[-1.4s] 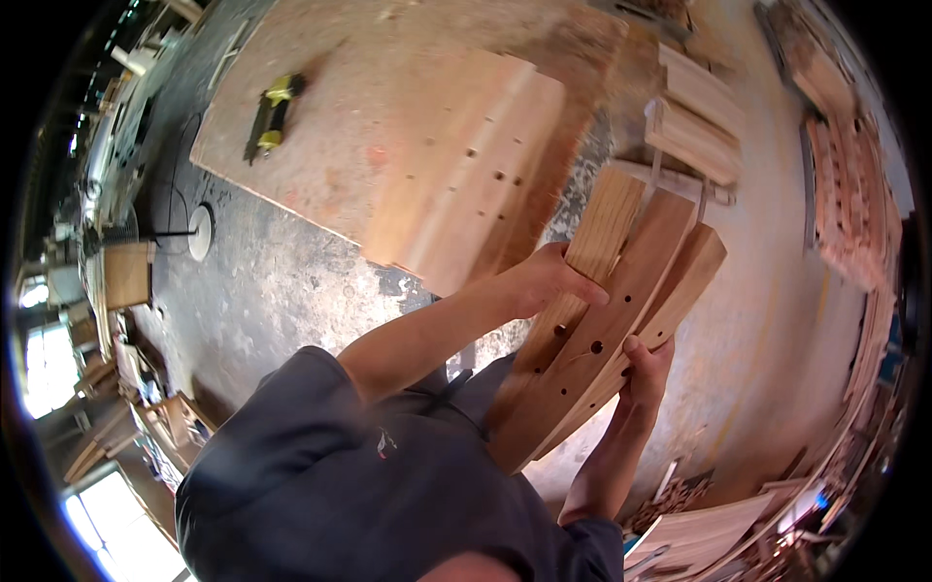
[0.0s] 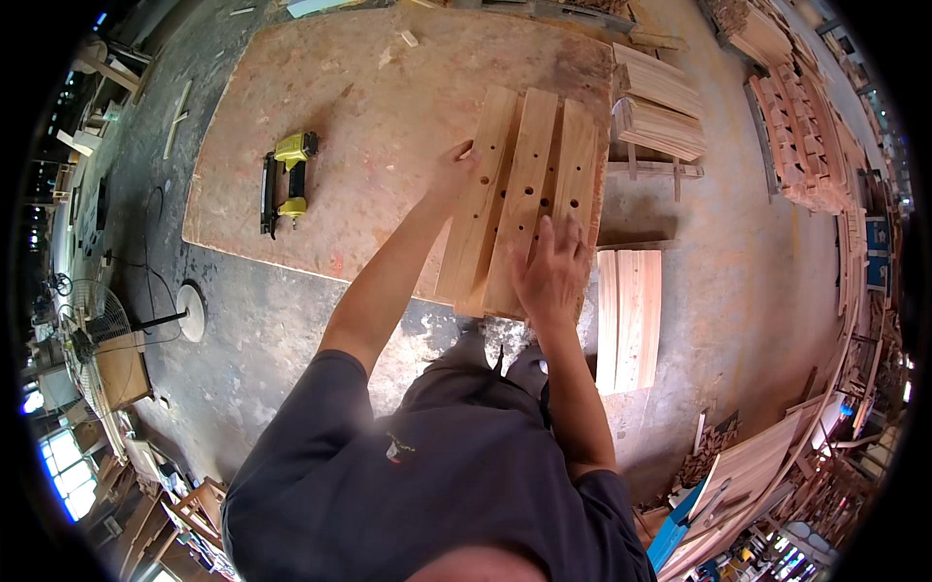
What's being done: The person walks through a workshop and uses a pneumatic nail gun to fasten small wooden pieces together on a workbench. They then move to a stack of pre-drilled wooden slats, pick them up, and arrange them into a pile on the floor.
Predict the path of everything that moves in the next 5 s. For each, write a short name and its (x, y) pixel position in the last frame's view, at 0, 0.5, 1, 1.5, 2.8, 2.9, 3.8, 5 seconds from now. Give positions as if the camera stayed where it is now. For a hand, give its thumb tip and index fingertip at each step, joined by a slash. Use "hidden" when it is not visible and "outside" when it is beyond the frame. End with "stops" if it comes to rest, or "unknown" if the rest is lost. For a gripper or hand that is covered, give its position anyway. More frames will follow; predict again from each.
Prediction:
left hand: (479, 156)/(480, 142) (465, 188)/(465, 168) (466, 177)/(470, 157) (418, 182)/(421, 171) (403, 169)/(399, 165) (402, 169)/(399, 165) (401, 175)/(398, 169) (521, 333)/(535, 329)
right hand: (524, 248)/(554, 218) (536, 250)/(569, 223) (499, 237)/(547, 205) (508, 247)/(546, 236) (482, 214)/(532, 187) (482, 214)/(530, 187) (484, 215)/(533, 194) (456, 454)/(457, 453)

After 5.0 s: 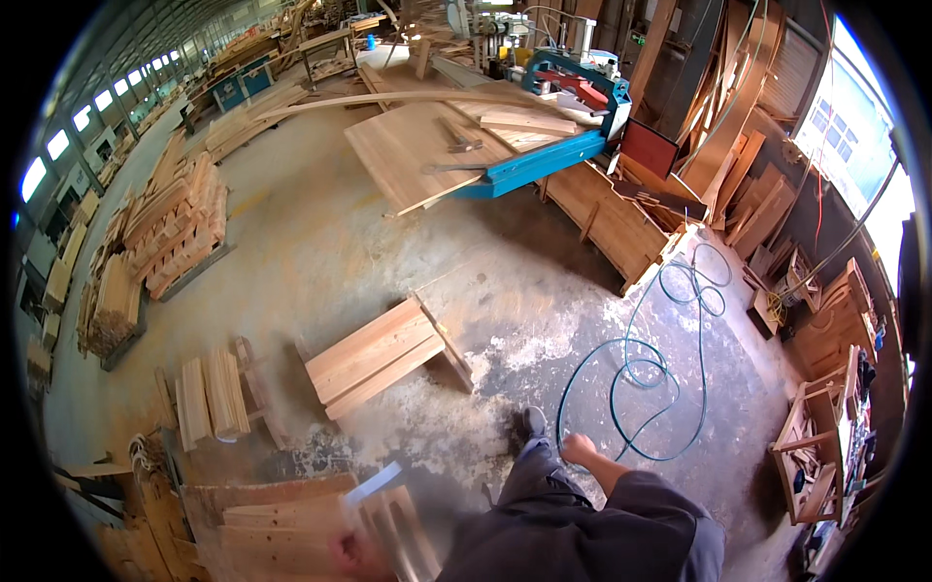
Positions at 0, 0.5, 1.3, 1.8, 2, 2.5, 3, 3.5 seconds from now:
single pale wooden slat with drilled holes: (529, 124) (529, 124) (529, 124) (524, 137) (525, 128) (510, 109) (522, 99) (518, 108)
left hand: (352, 538)/(341, 532) (454, 392)/(449, 384) (459, 229)/(458, 228) (458, 222)/(455, 224) (475, 196)/(471, 195) (534, 107)/(519, 112) (526, 108)/(513, 98) (520, 119)/(507, 108)
right hand: (559, 453)/(560, 448) (612, 421)/(610, 419) (577, 165)/(574, 157) (573, 141)/(564, 131) (575, 130)/(568, 121) (563, 125)/(557, 126) (548, 109)/(537, 113) (551, 83)/(545, 84)

